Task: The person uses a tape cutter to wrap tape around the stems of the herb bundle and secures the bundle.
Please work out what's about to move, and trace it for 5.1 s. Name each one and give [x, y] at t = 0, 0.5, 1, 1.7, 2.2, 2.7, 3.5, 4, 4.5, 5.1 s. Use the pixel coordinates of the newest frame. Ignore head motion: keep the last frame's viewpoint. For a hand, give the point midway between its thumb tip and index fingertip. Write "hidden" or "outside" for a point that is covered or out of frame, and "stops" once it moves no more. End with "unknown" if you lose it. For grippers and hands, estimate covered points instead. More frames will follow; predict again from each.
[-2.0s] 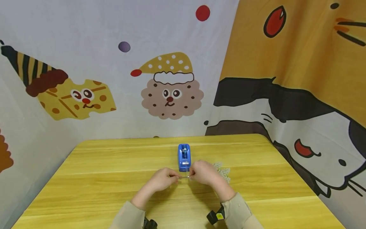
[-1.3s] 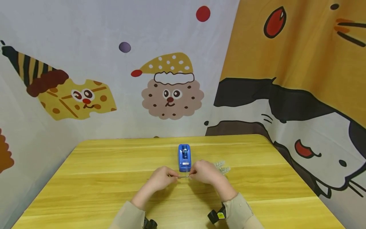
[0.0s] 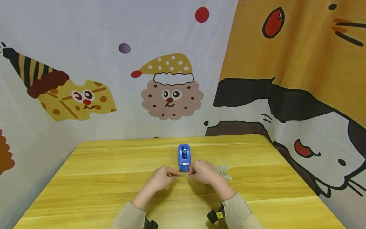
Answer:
herb bundle with pale green sprigs and thin stems: [221, 172] [220, 171] [220, 171] [212, 178] [213, 177] [221, 166] [220, 166] [221, 168] [220, 167] [216, 163]

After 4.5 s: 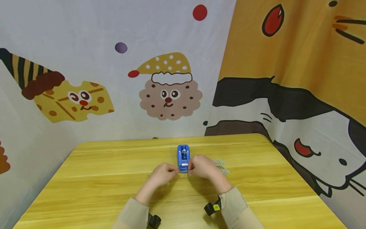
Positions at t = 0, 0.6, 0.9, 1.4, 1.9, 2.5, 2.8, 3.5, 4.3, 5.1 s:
left hand: [179, 174] [180, 172] [180, 172] [179, 173] [179, 172] [179, 173] [178, 173] [176, 158] [181, 152] [181, 152]

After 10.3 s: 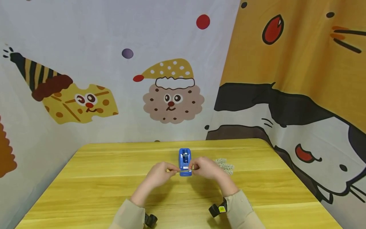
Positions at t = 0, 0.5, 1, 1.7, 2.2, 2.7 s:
herb bundle with pale green sprigs and thin stems: [222, 167] [222, 167] [222, 167] [225, 174] [225, 178] [225, 178]
left hand: [179, 172] [179, 171] [179, 172] [180, 182] [179, 186] [179, 189]
right hand: [193, 172] [191, 173] [190, 173] [192, 182] [192, 186] [194, 188]

